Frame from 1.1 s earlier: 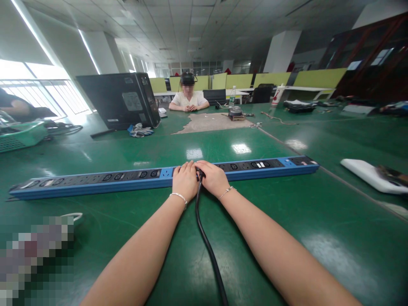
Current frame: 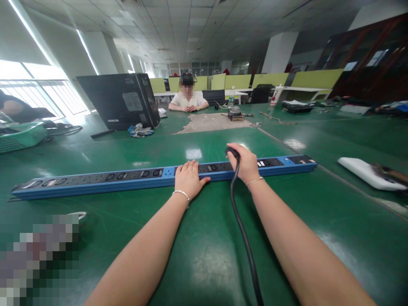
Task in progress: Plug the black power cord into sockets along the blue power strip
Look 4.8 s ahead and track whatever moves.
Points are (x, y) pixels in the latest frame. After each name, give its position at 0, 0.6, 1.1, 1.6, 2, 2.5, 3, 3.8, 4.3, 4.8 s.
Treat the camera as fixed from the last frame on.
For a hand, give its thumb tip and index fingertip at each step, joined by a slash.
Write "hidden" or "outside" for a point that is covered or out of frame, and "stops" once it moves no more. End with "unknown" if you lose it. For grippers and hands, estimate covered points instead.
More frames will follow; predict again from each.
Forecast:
black power cord with plug: (240, 223) (268, 225) (272, 227) (313, 230) (313, 230) (307, 231) (328, 230) (320, 232) (325, 232) (318, 231)
right hand: (230, 153)/(226, 146) (246, 164)/(240, 158) (256, 159)/(252, 151) (281, 159)/(281, 152) (281, 158)/(279, 152) (277, 162)/(273, 156) (297, 157)/(298, 150) (288, 161)/(287, 155) (291, 155)/(288, 151) (281, 157)/(278, 153)

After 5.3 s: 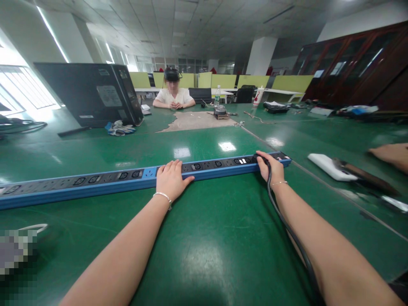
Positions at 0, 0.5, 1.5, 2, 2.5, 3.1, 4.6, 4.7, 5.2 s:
black power cord with plug: (285, 223) (267, 220) (254, 220) (230, 224) (203, 222) (192, 228) (194, 229) (194, 228) (195, 226)
left hand: (193, 177)/(183, 162) (193, 176)/(183, 162) (193, 176)/(183, 162) (193, 176)/(183, 163) (183, 172)/(181, 163) (183, 170)/(181, 158) (186, 168)/(186, 159) (186, 168)/(187, 160) (182, 159)/(179, 151)
right hand: (259, 158)/(257, 152) (235, 155)/(233, 151) (233, 157)/(232, 151) (195, 160)/(193, 155) (181, 161)/(180, 158) (182, 162)/(181, 159) (196, 177)/(188, 162) stops

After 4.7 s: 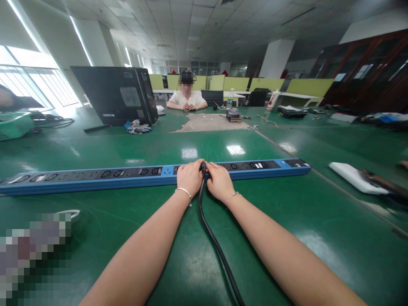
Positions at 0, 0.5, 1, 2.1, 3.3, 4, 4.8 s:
black power cord with plug: (208, 229) (210, 226) (160, 229) (165, 234) (127, 237) (124, 240) (129, 241)
left hand: (202, 169)/(203, 161) (200, 160)/(196, 152) (166, 167)/(166, 161) (173, 172)/(168, 165) (130, 169)/(128, 162) (133, 173)/(131, 165) (133, 173)/(131, 165)

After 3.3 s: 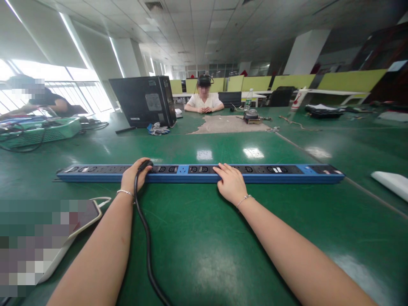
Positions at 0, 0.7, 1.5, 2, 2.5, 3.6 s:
black power cord with plug: (146, 226) (143, 228) (147, 230) (148, 229) (147, 230) (173, 231)
left hand: (151, 166)/(149, 160) (153, 170)/(151, 163) (153, 170)/(151, 163) (152, 169)/(152, 163) (152, 169)/(151, 164) (186, 170)/(185, 164)

